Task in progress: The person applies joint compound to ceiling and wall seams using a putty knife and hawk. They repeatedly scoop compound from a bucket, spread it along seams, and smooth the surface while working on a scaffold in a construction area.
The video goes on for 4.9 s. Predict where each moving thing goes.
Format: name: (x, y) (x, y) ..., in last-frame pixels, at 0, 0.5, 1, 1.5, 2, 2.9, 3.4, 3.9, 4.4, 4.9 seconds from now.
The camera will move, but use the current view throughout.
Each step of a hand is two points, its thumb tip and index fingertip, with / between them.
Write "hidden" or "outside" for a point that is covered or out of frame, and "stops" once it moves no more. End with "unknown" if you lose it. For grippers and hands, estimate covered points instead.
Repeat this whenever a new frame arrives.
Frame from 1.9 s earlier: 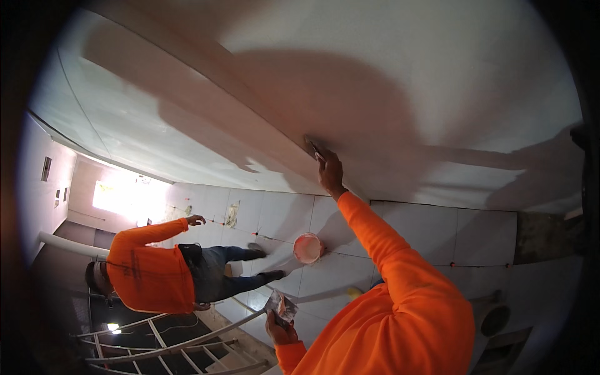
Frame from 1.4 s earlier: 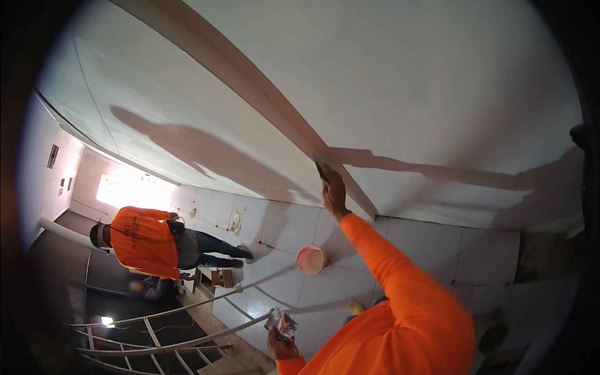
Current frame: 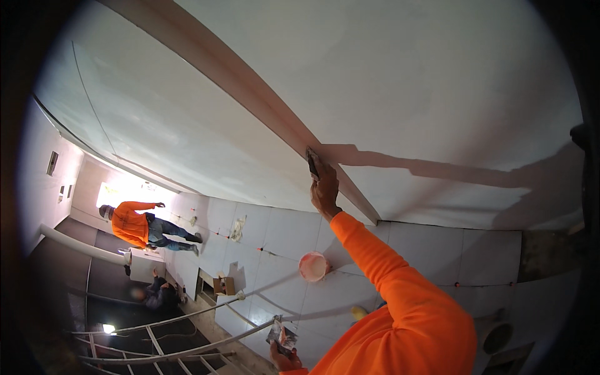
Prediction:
metal putty scraper blade: (312, 163) (311, 160) (316, 162) (304, 173) (299, 156) (299, 158) (325, 172) (291, 143) (313, 160) (307, 128)
dark putty scraper with wooden grip: (282, 336) (283, 329) (283, 328) (280, 336) (279, 332) (280, 335) (281, 325) (281, 310) (266, 322) (255, 308)
left hand: (269, 342)/(275, 337) (271, 332)/(275, 328) (271, 333)/(275, 328) (268, 340)/(273, 336) (265, 337)/(271, 333) (270, 333)/(275, 325) (270, 320)/(273, 312) (266, 310)/(275, 303) (255, 318)/(260, 312) (235, 308)/(247, 303)
right hand: (316, 176)/(313, 155) (313, 169)/(313, 153) (319, 171)/(318, 153) (309, 183)/(308, 163) (299, 166)/(304, 146) (303, 174)/(290, 158) (329, 185)/(319, 173) (293, 154)/(283, 142) (317, 178)/(303, 157) (308, 144)/(311, 113)

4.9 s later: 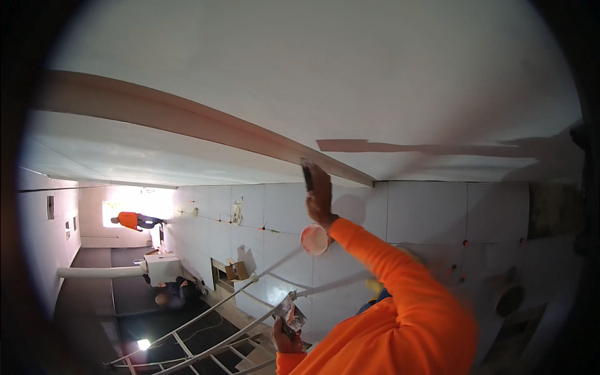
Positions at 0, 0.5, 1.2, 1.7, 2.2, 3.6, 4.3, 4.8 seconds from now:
metal putty scraper blade: (307, 176) (298, 188) (291, 178) (299, 173) (271, 169) (230, 160) (304, 273) (290, 155)
dark putty scraper with wooden grip: (290, 315) (292, 317) (291, 312) (292, 313) (291, 308) (306, 301) (297, 284) (270, 291)
left hand: (276, 318)/(283, 313) (281, 321)/(288, 316) (279, 316)/(286, 311) (281, 316)/(286, 311) (281, 313)/(285, 307) (295, 305)/(299, 298) (292, 296)/(293, 286) (268, 304)/(263, 290)
right hand: (310, 187)/(309, 165) (297, 203)/(299, 181) (295, 189)/(295, 171) (298, 180)/(300, 167) (273, 181)/(277, 161) (213, 151)/(222, 148) (311, 279)/(294, 275) (294, 160)/(292, 141)

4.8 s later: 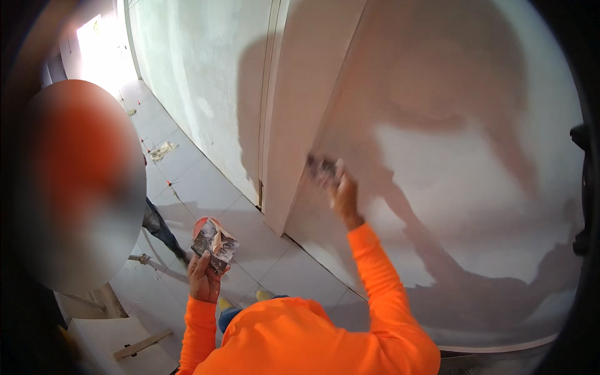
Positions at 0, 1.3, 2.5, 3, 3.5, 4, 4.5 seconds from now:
metal putty scraper blade: (323, 172) (325, 152) (333, 153) (241, 246) (240, 255) (227, 240) (215, 213)
dark putty scraper with wooden grip: (215, 247) (220, 268) (213, 267) (221, 258) (215, 246) (211, 241) (214, 241)
left hand: (205, 256)/(206, 241) (214, 275)/(212, 263) (205, 274)/(204, 263) (215, 267)/(217, 254) (211, 256)/(210, 247) (210, 249)/(210, 240) (210, 249)/(207, 241)
right hand: (326, 177)/(332, 166) (322, 154)/(322, 154) (333, 161)/(335, 155) (255, 256)/(251, 254) (247, 262)/(240, 257) (231, 251)/(225, 241) (223, 212)/(214, 212)

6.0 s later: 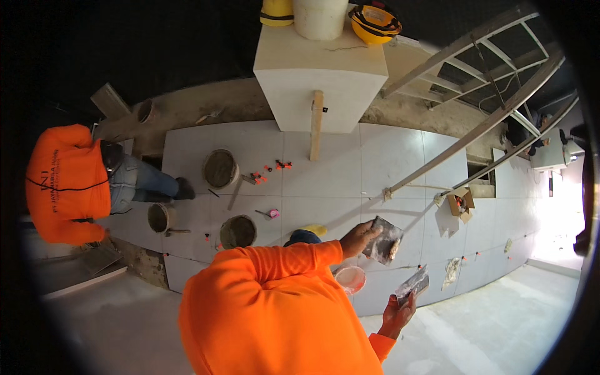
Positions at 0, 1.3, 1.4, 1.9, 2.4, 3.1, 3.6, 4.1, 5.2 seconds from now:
metal putty scraper blade: (412, 285) (345, 281) (347, 273) (361, 291) (382, 261) (404, 221) (363, 190) (350, 213) (377, 204)
dark putty scraper with wooden grip: (382, 241) (381, 247) (382, 246) (376, 243) (391, 248) (371, 197) (340, 172) (272, 136) (288, 151)
left hand: (379, 227)/(384, 230) (385, 240)/(388, 244) (384, 240)/(388, 245) (374, 239)/(381, 241) (387, 242)/(391, 248) (362, 194)/(357, 166) (330, 168)/(332, 145) (264, 133)/(262, 125) (281, 147)/(283, 144)
right hand: (412, 292)/(412, 284) (335, 287)/(343, 283) (335, 277)/(344, 273) (352, 292)/(359, 293) (367, 256)/(376, 253) (406, 242)/(411, 234) (367, 207)/(365, 190) (354, 221)/(355, 218) (379, 205)/(379, 203)

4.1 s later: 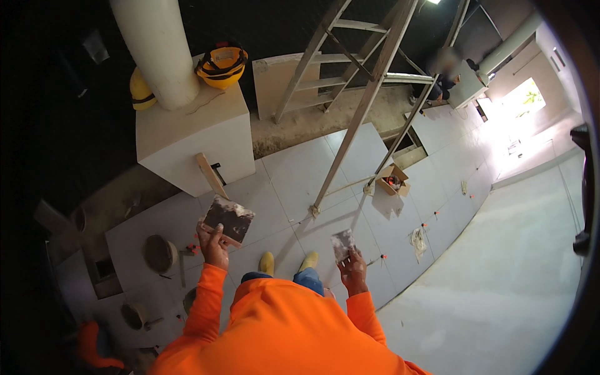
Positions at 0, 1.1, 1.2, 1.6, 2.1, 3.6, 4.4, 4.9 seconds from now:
metal putty scraper blade: (343, 245) (360, 221) (353, 214) (286, 161) (270, 140) (260, 95) (275, 75) (277, 95)
dark putty scraper with wooden grip: (228, 221) (255, 228) (254, 214) (242, 150) (247, 129) (236, 97) (260, 118) (235, 151)
left hand: (219, 224)/(208, 214) (247, 229)/(244, 223) (246, 215)/(243, 207) (233, 145)/(223, 151) (243, 129)/(251, 130) (241, 100)/(220, 97) (260, 118)/(250, 118) (232, 147)/(212, 154)
right hand: (353, 248)/(350, 245) (363, 221)/(360, 219) (358, 212)/(353, 208) (293, 171)/(280, 155) (278, 145)/(266, 136) (259, 108)/(253, 102) (284, 82)/(270, 73) (279, 93)/(277, 94)

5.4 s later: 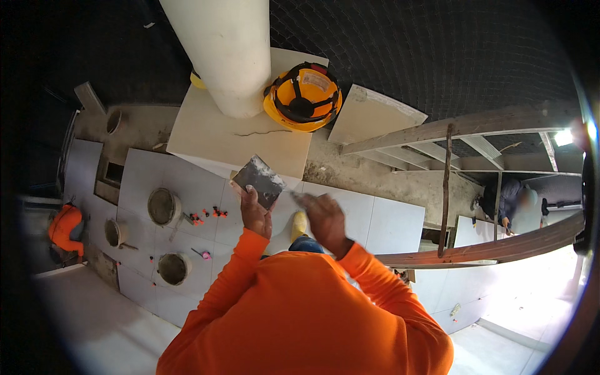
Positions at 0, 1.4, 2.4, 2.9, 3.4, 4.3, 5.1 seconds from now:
metal putty scraper blade: (300, 201) (291, 173) (288, 176) (279, 162) (276, 165) (270, 155) hidden
dark putty scraper with wooden grip: (258, 183) (278, 175) (284, 170) (281, 172) (280, 174) (277, 171) (276, 169)
left hand: (250, 186)/(239, 177) (280, 178)/(273, 177) (283, 177)/(279, 175) (284, 180)/(283, 178) (284, 180)/(283, 177) (284, 179)/(285, 179) (269, 187)/(260, 181)
right hand: (311, 211)/(299, 198) (294, 180)/(288, 166) (299, 181)/(291, 169) (291, 174)/(285, 158) (288, 178)/(282, 161) (281, 163)/(273, 149) (299, 182)/(292, 171)

